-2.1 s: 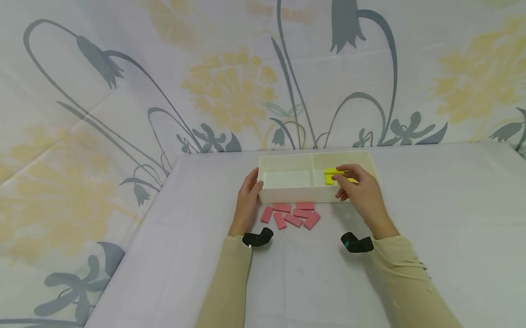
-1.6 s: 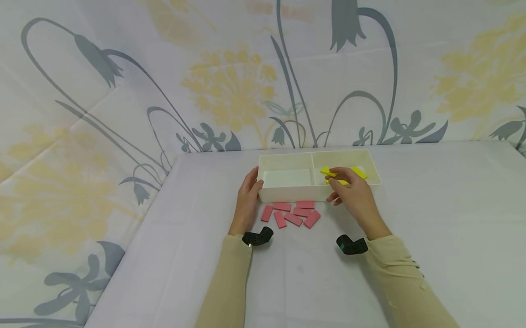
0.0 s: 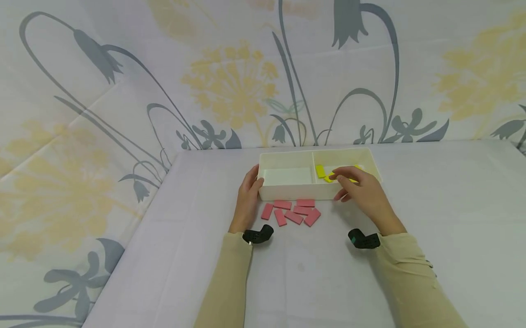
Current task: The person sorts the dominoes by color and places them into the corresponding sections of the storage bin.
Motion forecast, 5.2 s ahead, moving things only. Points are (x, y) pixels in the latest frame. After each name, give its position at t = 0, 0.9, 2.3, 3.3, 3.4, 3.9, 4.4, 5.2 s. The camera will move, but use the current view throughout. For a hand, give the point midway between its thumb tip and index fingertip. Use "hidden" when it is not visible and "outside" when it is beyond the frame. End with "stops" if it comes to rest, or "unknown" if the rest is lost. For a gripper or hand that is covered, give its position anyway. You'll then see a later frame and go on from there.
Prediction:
left hand: (263, 172) (263, 171) (263, 172) (264, 191) (264, 194) (272, 206) (272, 212) (268, 207)
right hand: (335, 175) (369, 161) (378, 169) stops

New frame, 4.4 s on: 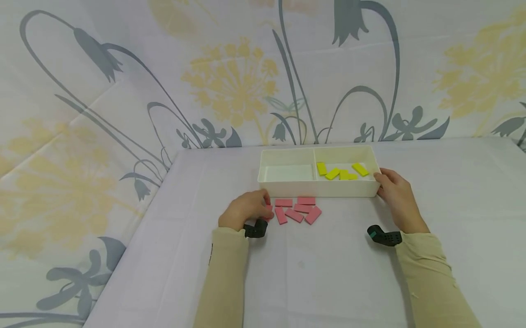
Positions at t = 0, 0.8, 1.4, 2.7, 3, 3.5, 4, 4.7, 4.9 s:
pink domino: (268, 209) (265, 211) (269, 212) (274, 183) (282, 175) (287, 171) (291, 172) (292, 170) (295, 173)
left hand: (272, 210) (269, 205) (272, 206) (275, 179) (281, 174) (286, 172) (292, 174) (294, 175) (295, 177)

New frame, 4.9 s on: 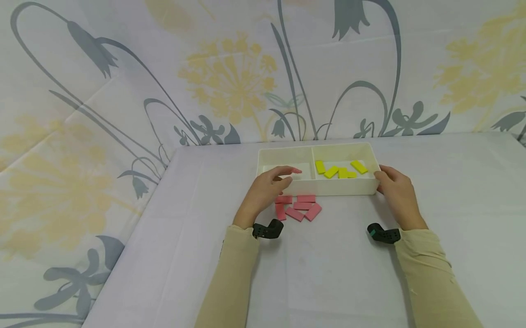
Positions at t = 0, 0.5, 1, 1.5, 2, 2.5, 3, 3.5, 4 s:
pink domino: (295, 170) (308, 166) stops
left hand: (295, 174) (293, 174) (289, 168) (294, 175) (292, 189) (287, 199) (287, 206) (286, 207) (283, 210)

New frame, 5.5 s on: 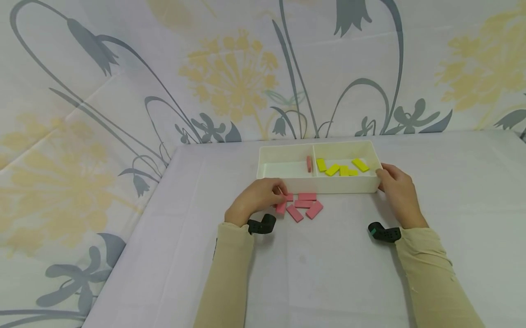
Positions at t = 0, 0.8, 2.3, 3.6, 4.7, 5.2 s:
pink domino: (281, 207) (281, 203) (293, 178) (293, 168) stops
left hand: (287, 198) (286, 193) (291, 177) (290, 170) stops

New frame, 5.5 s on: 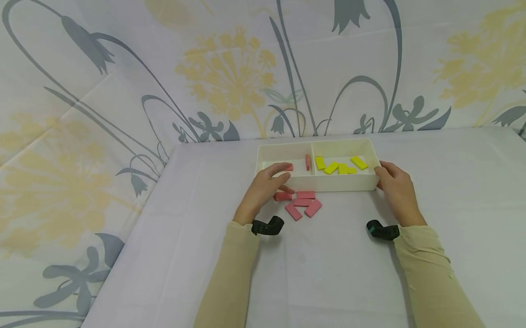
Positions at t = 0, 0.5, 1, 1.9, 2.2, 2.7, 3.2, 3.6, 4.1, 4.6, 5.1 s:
left hand: (292, 169) (293, 169) (291, 169) (294, 179) (296, 186) (295, 195) (295, 200) (296, 201) (295, 203) stops

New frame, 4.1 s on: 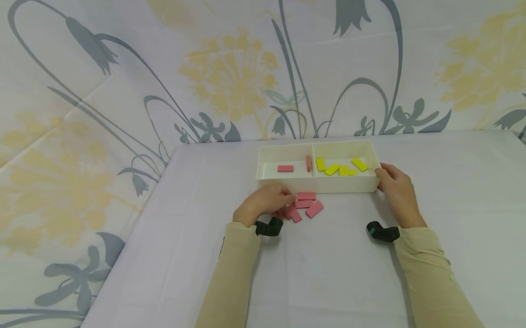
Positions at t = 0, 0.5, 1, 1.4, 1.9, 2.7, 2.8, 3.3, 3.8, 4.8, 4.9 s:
pink domino: (293, 214) (295, 215) (295, 214) (293, 215) (289, 218) (286, 214) (287, 214) (291, 209) (293, 208) (295, 198) (295, 195)
left hand: (296, 204) (298, 205) (298, 206) (296, 208) (293, 209) (293, 207) (293, 206) (293, 201) (294, 199) (295, 192) (294, 189)

